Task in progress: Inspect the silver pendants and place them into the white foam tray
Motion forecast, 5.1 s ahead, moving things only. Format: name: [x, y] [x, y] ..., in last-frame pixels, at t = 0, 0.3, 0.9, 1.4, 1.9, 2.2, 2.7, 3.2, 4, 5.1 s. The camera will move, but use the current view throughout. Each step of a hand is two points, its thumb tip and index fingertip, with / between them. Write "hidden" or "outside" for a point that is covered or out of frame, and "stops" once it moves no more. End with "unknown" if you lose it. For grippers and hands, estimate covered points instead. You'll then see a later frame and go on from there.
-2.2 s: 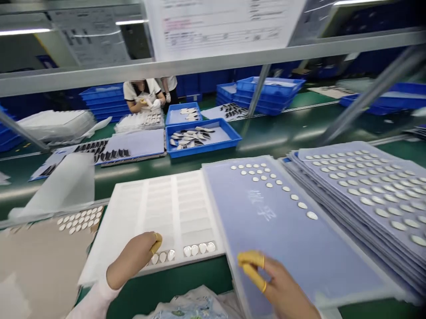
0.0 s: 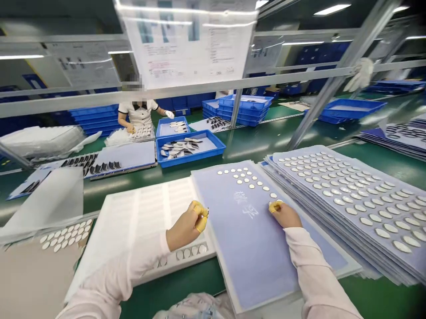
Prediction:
round silver pendant: [207, 212] [172, 247] [157, 260] [158, 255] [157, 256] [156, 256] [158, 256] [162, 258] [157, 270] [156, 262]
round silver pendant: [277, 206] [196, 236] [128, 241] [137, 233] [139, 236] [139, 237] [142, 236] [148, 239] [140, 250] [140, 242]
left hand: [202, 219]/[205, 220] [168, 253]/[168, 257] [154, 270]/[154, 269] [157, 264]/[157, 261] [158, 267]/[151, 261] [157, 267]/[150, 262] [158, 263]/[154, 262] [158, 262]/[157, 253] [163, 281]/[164, 263] [160, 268]/[163, 248]
right hand: [274, 208]/[273, 210] [225, 242]/[224, 245] [164, 262]/[161, 268] [164, 258]/[162, 262] [166, 260]/[164, 263] [165, 255]/[164, 259] [162, 255]/[164, 262] [163, 265]/[163, 255] [161, 273]/[154, 259] [167, 257]/[164, 261]

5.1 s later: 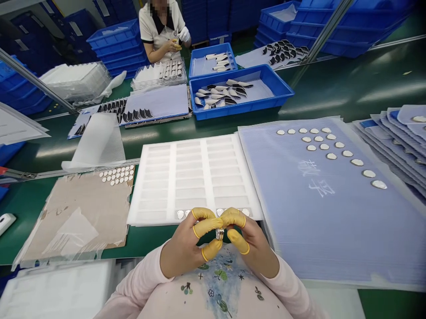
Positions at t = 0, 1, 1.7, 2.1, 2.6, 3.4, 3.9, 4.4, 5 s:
round silver pendant: [218, 234] [213, 228] [202, 232] [200, 232] [201, 230] [197, 217] [165, 215] stops
round silver pendant: [222, 234] [216, 228] [222, 235] [218, 234] [212, 236] [214, 224] [210, 214] [207, 215] [201, 218]
left hand: [218, 237]/[226, 222] [210, 230]/[212, 220] [194, 234]/[207, 222] [192, 233]/[206, 224] [193, 228]/[205, 222] [193, 219]/[203, 211] [166, 215]/[168, 209] [156, 216]/[161, 221] [209, 224]/[203, 225]
right hand: [228, 229]/[220, 229] [214, 234]/[211, 219] [224, 253]/[219, 226] [221, 250]/[215, 225] [215, 251]/[204, 223] [213, 237]/[205, 216] [211, 223]/[205, 207] [208, 223]/[203, 207] [205, 228]/[199, 214]

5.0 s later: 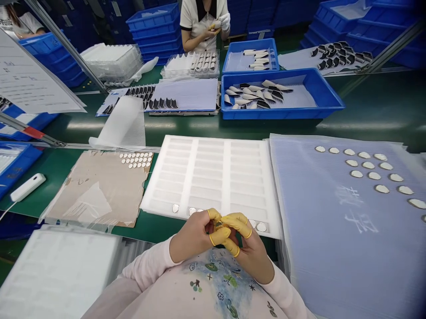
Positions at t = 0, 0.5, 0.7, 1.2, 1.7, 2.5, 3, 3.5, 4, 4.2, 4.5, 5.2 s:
round silver pendant: [220, 225] [223, 232] [224, 230] [168, 211] [167, 209] [166, 206] [167, 207] stops
left hand: [227, 232]/[220, 232] [219, 215]/[216, 237] [221, 220]/[217, 233] [174, 207]/[174, 213] [168, 207]/[168, 212] [157, 209]/[163, 209] [159, 207]/[163, 208] [159, 206]/[163, 209] [168, 198]/[169, 204] [197, 201]/[197, 205] [259, 197]/[254, 204] [359, 183]/[358, 175]
right hand: [223, 236]/[221, 221] [226, 243]/[224, 224] [227, 242]/[225, 222] [223, 229]/[219, 216] [233, 230]/[229, 221] [239, 242]/[232, 233] [240, 247]/[233, 239] [239, 246]/[233, 240] [262, 257]/[252, 251] [324, 266]/[311, 255] outside outside

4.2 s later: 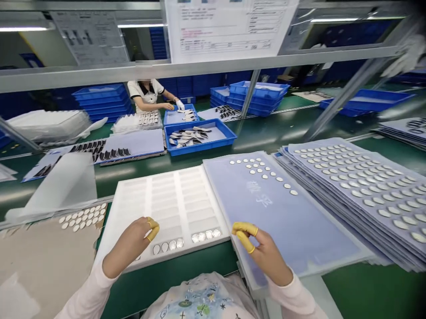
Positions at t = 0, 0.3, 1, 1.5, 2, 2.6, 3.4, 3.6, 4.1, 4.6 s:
round silver pendant: [252, 172] [252, 172] [252, 172] [253, 170] [219, 204] [168, 240] [155, 237] [156, 238] [159, 239] [160, 241]
round silver pendant: [294, 192] [294, 192] [296, 193] [297, 194] [285, 187] [170, 238] [154, 236] [156, 237] [159, 236] [160, 239]
left hand: [154, 229]/[156, 234] [198, 204]/[198, 212] [254, 178]/[253, 174] [257, 175]/[255, 172] [215, 210]/[217, 214] [165, 252]/[168, 252] [156, 250]/[156, 246] [158, 249]/[154, 243] [161, 248]/[156, 241] [161, 245]/[165, 236]
right hand: [238, 233]/[233, 230] [289, 199]/[287, 197] [292, 193]/[291, 194] [293, 193]/[292, 194] [282, 191]/[284, 195] [176, 246]/[174, 250] [162, 242]/[157, 245] [166, 242]/[159, 244] [160, 242]/[161, 238] [165, 242]/[156, 231]

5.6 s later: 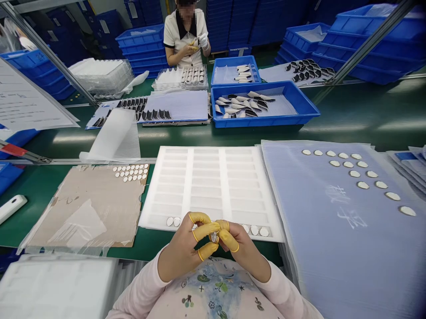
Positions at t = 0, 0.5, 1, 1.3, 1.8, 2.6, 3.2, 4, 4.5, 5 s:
round silver pendant: [213, 237] [215, 235] [210, 234] [204, 230] [200, 231] [164, 218] stops
left hand: [212, 239]/[222, 227] [203, 231]/[211, 217] [208, 240]/[210, 225] [200, 235]/[207, 221] [192, 230]/[204, 226] [170, 218]/[172, 209] [160, 219]/[160, 220] [209, 234]/[209, 238] [206, 233]/[204, 238] [206, 234]/[202, 239]
right hand: [215, 230]/[220, 245] [214, 241]/[212, 228] [211, 240]/[208, 229] [214, 245]/[211, 231] [219, 252]/[212, 231] [217, 241]/[214, 222] [215, 240]/[212, 223] [216, 250]/[211, 228] [214, 248]/[208, 228] [211, 248]/[206, 228]

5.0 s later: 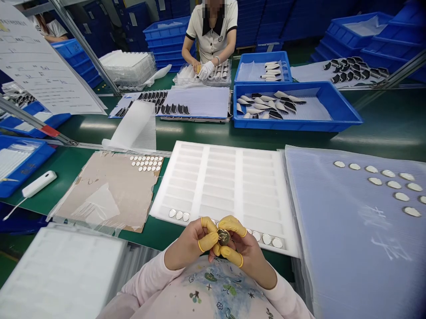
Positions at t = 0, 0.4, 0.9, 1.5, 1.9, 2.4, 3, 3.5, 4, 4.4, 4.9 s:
round silver pendant: [224, 237] [222, 231] [203, 224] hidden hidden hidden hidden hidden hidden hidden [216, 235]
round silver pendant: [339, 164] [339, 164] [339, 164] [339, 164] [339, 164] [339, 164] [339, 164] [345, 163] [364, 168] [341, 224] [341, 279]
round silver pendant: [412, 212] [412, 212] [412, 212] [412, 212] [412, 212] [412, 212] [412, 212] [423, 215] outside [381, 205] [346, 283]
left hand: [219, 234]/[213, 239] [223, 233]/[214, 237] [204, 224]/[198, 229] [163, 211]/[167, 214] [166, 208]/[170, 214] [284, 201]/[284, 208] [347, 173]/[345, 165] [341, 172]/[338, 165] [355, 173]/[354, 176] [331, 229]/[328, 232] [324, 283]/[335, 291]
right hand: [222, 250]/[218, 228] [222, 230]/[227, 238] [234, 225]/[231, 236] [243, 231]/[237, 236] [264, 264]/[257, 274] outside/[419, 229] [398, 206]/[405, 207] [405, 207]/[406, 210] [414, 210]/[406, 209] [375, 214]/[370, 217] [332, 286]/[348, 301]

